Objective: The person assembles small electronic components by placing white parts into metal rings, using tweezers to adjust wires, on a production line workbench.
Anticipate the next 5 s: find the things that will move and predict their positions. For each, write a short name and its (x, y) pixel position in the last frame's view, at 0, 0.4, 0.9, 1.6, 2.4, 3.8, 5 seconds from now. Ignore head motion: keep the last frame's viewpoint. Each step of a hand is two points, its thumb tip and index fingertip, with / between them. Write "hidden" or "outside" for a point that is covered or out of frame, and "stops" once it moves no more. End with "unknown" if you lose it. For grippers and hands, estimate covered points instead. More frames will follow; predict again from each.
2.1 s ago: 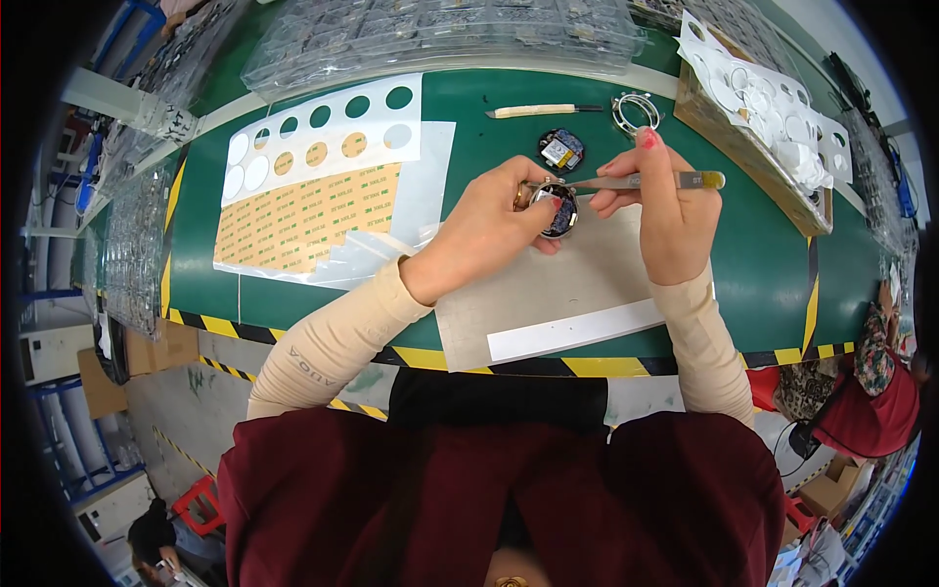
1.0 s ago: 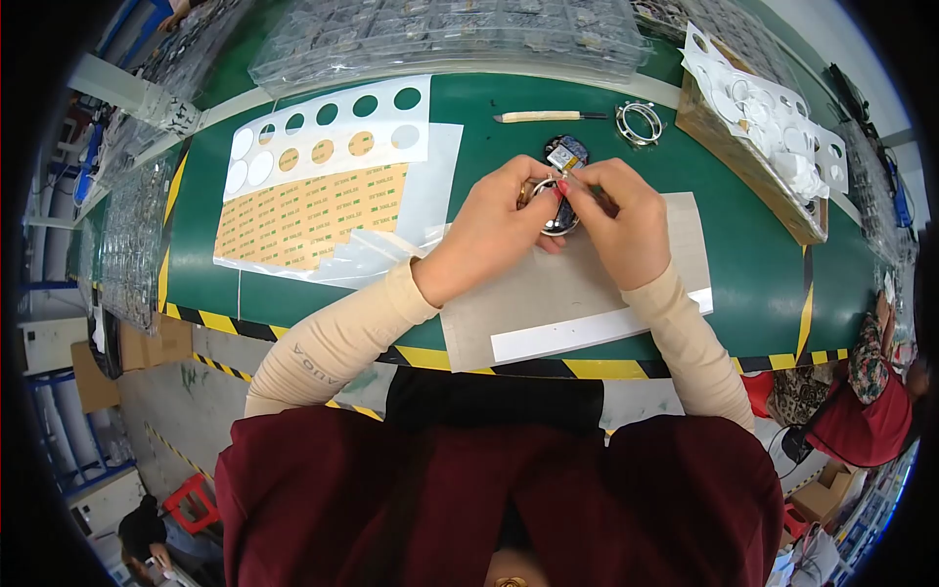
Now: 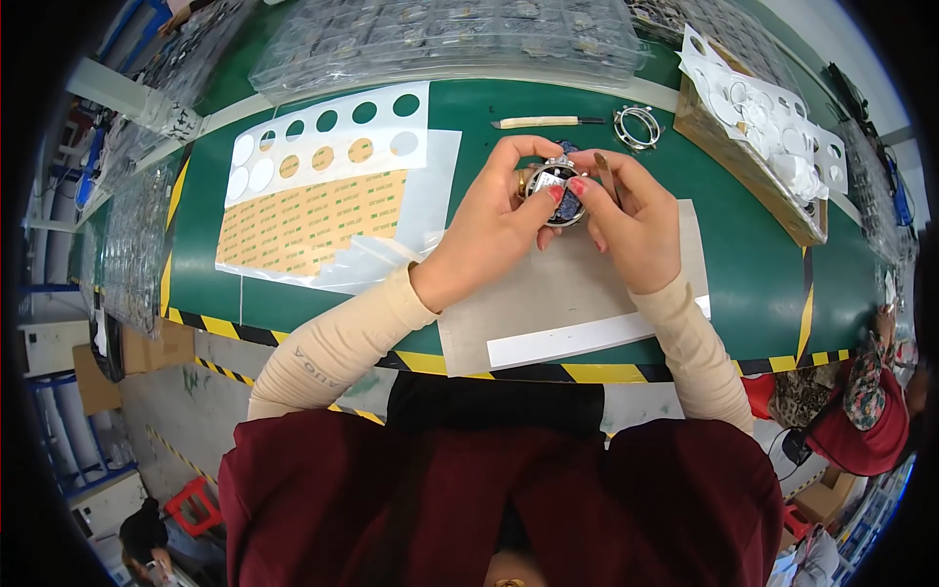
round metal watch case with circuit board: (556, 194) (554, 200) (564, 221) (564, 221) (560, 214) (723, 142) (566, 191)
metal tweezers with yellow end: (610, 188) (613, 193) (628, 191) (631, 193) (619, 198) (764, 182) (642, 188)
left hand: (556, 194)/(557, 158) (551, 198)/(554, 154) (565, 223)/(576, 159) (562, 221)/(577, 150) (560, 209)/(565, 131) (568, 198)/(571, 162) (561, 193)/(575, 175)
right hand: (581, 185)/(574, 166) (580, 194)/(574, 173) (591, 187)/(584, 188) (592, 185)/(588, 186) (574, 202)/(568, 174) (736, 167)/(744, 144) (588, 193)/(586, 172)

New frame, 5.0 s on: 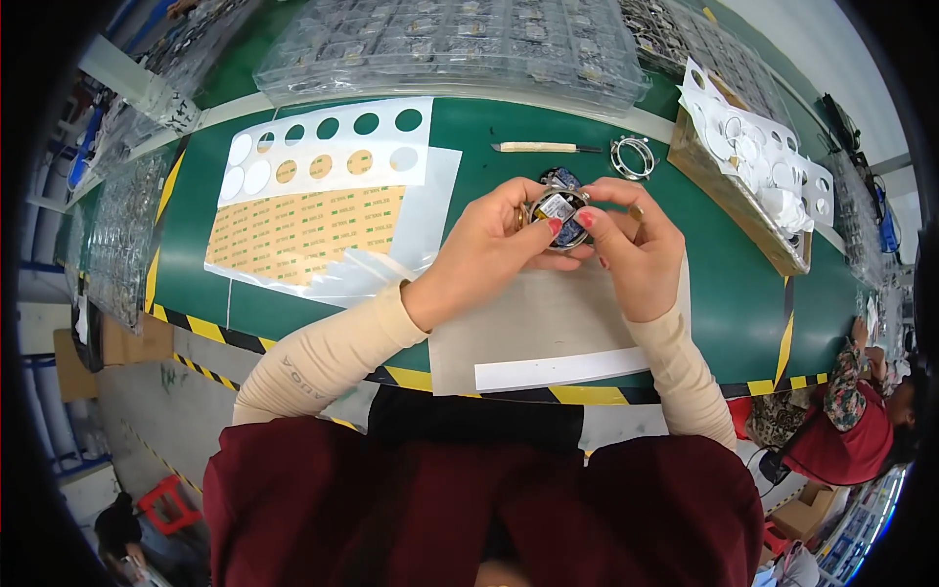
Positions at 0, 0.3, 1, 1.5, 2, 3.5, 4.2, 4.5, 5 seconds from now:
round metal watch case with circuit board: (559, 219) (555, 220) (551, 217) (549, 222) (548, 228) (561, 242) (559, 236) (547, 219) (550, 229)
metal tweezers with yellow end: (632, 220) (623, 224) (601, 202) (598, 204) (605, 203) (613, 198) (621, 195) (624, 216) (618, 224)
left hand: (554, 221)/(568, 204) (550, 220)/(557, 208) (547, 212)/(556, 197) (545, 216)/(554, 202) (548, 219)/(553, 203) (562, 243)/(575, 178) (559, 234)/(567, 164) (550, 217)/(551, 148) (554, 227)/(560, 157)
right hand: (580, 221)/(579, 201) (585, 217)/(580, 192) (578, 206)/(570, 188) (571, 207)/(565, 191) (581, 204)/(568, 203) (583, 200)/(578, 221) (586, 202)/(575, 196) (579, 223)/(572, 184) (580, 229)/(573, 191)

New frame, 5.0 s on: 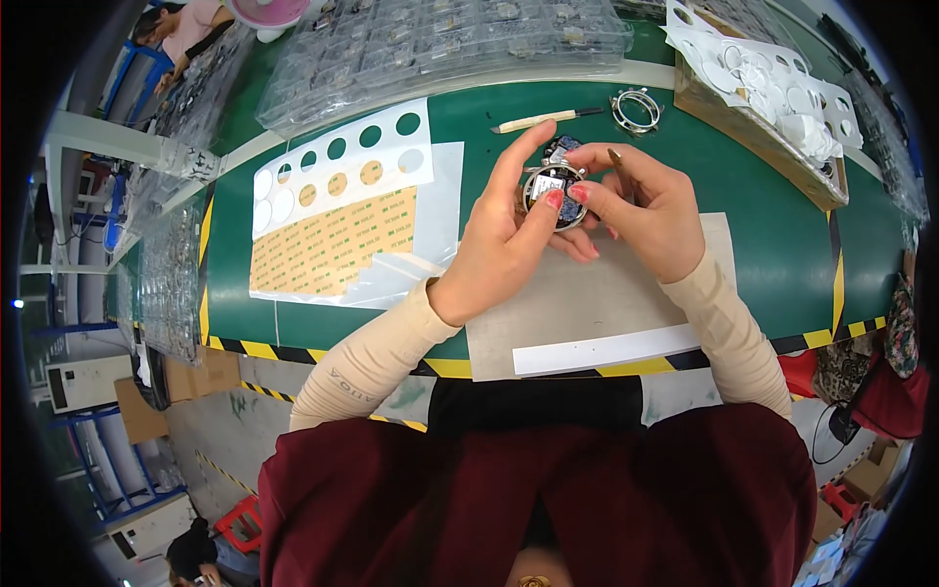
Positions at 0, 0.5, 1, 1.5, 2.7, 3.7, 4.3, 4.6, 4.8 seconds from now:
round metal watch case with circuit board: (555, 198) (560, 198) (557, 198) (561, 196) (535, 185) (560, 199) (566, 210) (575, 233) (575, 235)
metal tweezers with yellow end: (624, 179) (617, 179) (589, 188) (601, 187) (616, 199) (636, 187) (651, 182) (654, 192) (644, 190)
left hand: (557, 195)/(549, 124) (562, 202)/(559, 130) (562, 207)/(559, 131) (559, 196)/(562, 134) (530, 179)/(543, 154) (561, 198)/(561, 135) (560, 212)/(566, 131) (570, 236)/(582, 141) (570, 238)/(583, 145)
right hand: (585, 192)/(570, 155) (585, 188)/(576, 158) (594, 190)/(584, 164) (594, 180)/(589, 163) (610, 192)/(598, 180) (597, 184)/(581, 164) (605, 186)/(586, 166) (607, 197)/(594, 193) (600, 192)/(597, 195)

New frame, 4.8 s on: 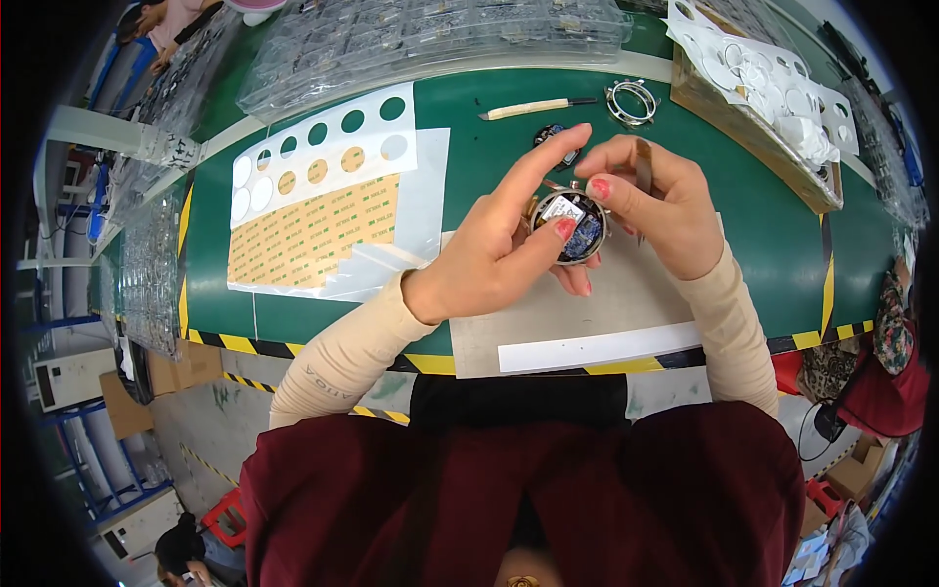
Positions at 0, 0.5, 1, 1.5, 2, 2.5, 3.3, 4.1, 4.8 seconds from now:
round metal watch case with circuit board: (568, 227) (572, 226) (555, 194) (553, 198) (552, 155) (669, 105) (704, 95) (671, 143) (549, 161)
metal tweezers with yellow end: (643, 183) (653, 174) (652, 178) (645, 187) hidden hidden (717, 118) (667, 136) (614, 157)
left hand: (563, 231)/(579, 133) (564, 224)/(575, 128) (550, 193)/(541, 101) (552, 198)/(545, 108) (540, 152)/(541, 99) (544, 186)/(543, 130) (545, 183)/(545, 132) (557, 183)/(556, 136) (537, 167)/(564, 156)
right hand: (596, 184)/(593, 186) (599, 183)/(597, 183) (594, 181)/(579, 155) (589, 182)/(576, 148) (574, 200)/(572, 146) (699, 127)/(704, 99) (705, 120)/(718, 99) (685, 144)/(684, 116) (567, 151)/(559, 123)

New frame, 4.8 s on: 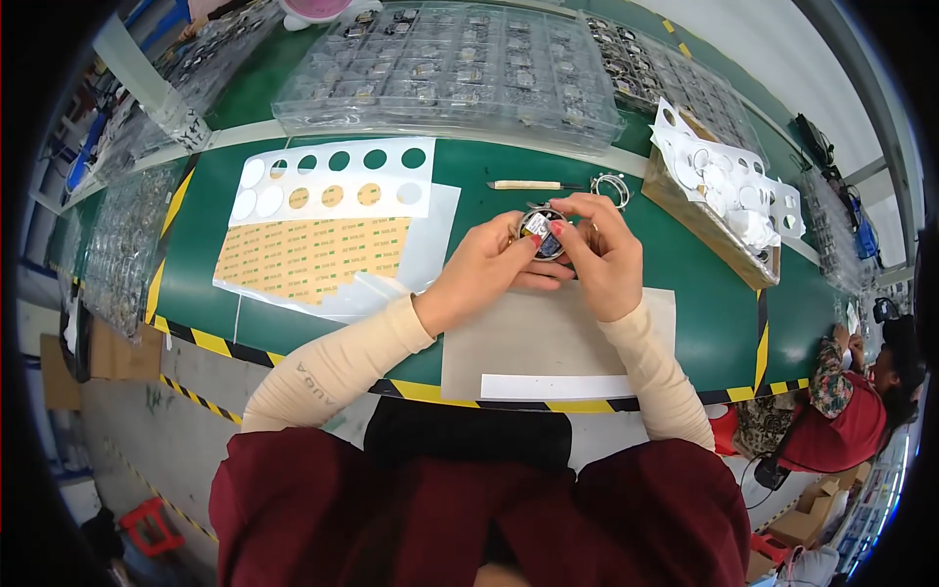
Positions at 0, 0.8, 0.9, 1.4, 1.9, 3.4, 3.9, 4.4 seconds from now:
round metal watch case with circuit board: (543, 233) (547, 235) (550, 236) (516, 215) (525, 231) (520, 231) (530, 245) (532, 252)
metal tweezers with yellow end: (594, 238) (601, 239) (604, 239) (631, 231) (603, 243) (665, 302) (567, 272) (564, 271)
left hand: (533, 237)/(554, 231) (540, 243)/(560, 230) (544, 239)/(562, 231) (514, 208)/(529, 208) (524, 224)/(528, 220) (522, 227)/(529, 217) (536, 248)/(541, 236) (539, 257)/(542, 246)
right hand: (558, 228)/(557, 205) (565, 231)/(565, 213) (574, 224)/(570, 210) (666, 223)/(631, 219) (612, 239)/(599, 227) (618, 253)/(612, 231) (564, 245)/(563, 224) (564, 253)/(564, 236)

